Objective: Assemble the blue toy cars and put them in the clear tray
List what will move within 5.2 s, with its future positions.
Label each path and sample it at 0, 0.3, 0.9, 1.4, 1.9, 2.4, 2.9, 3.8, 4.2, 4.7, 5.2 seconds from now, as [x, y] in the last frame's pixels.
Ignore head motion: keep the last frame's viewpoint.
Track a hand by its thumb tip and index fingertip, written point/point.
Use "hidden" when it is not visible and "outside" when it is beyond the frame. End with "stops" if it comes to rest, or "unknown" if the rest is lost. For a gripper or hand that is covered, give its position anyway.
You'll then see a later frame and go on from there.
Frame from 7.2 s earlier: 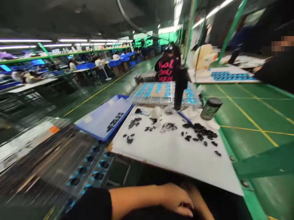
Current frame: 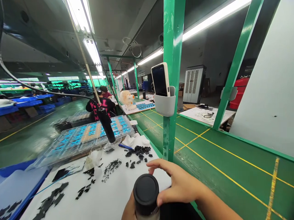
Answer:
translucent gray water bottle: hidden [146, 218] [148, 210] [147, 207] [149, 204] [155, 195] [153, 188] [152, 184] [152, 182] [149, 181] [149, 180]
black bottle lid with loop: [146, 191] [153, 194] [151, 185] [155, 170] [160, 153] [160, 151] stops
right hand: [157, 214]/[146, 165] outside/[141, 170] outside/[145, 161] [159, 172]/[148, 159] [164, 143]/[155, 146] [164, 142]/[156, 147] [165, 141]/[156, 145] [166, 141]/[158, 148] stops

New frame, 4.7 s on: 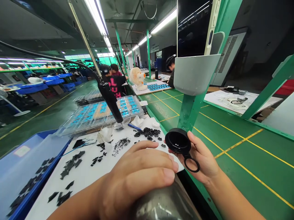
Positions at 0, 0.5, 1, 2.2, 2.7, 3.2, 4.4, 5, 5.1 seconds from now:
translucent gray water bottle: [163, 200] [164, 203] [163, 203] [158, 186] [158, 202] [169, 218] outside [150, 218] outside
black bottle lid with loop: [178, 142] [178, 142] [179, 142] [180, 145] [168, 177] [182, 190] [177, 212] [169, 202] [174, 213]
left hand: outside/[173, 176] outside/[176, 177] outside/[177, 180] outside/[162, 160] outside/[176, 170] outside/[202, 193] outside/[182, 212] outside/[176, 193] outside/[180, 204]
right hand: [186, 131]/[172, 135] [187, 131]/[172, 136] [186, 131]/[172, 136] [189, 138]/[173, 136] [181, 210]/[159, 155] outside/[164, 172] outside/[151, 182] outside/[158, 170] outside/[151, 186]

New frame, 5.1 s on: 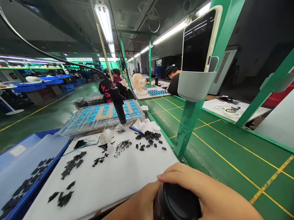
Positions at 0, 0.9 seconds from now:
translucent gray water bottle: [158, 211] [160, 194]
black bottle lid with loop: [179, 201] [171, 185]
left hand: outside/[183, 197] outside/[174, 182]
right hand: outside/[159, 179] [165, 189]/[170, 177]

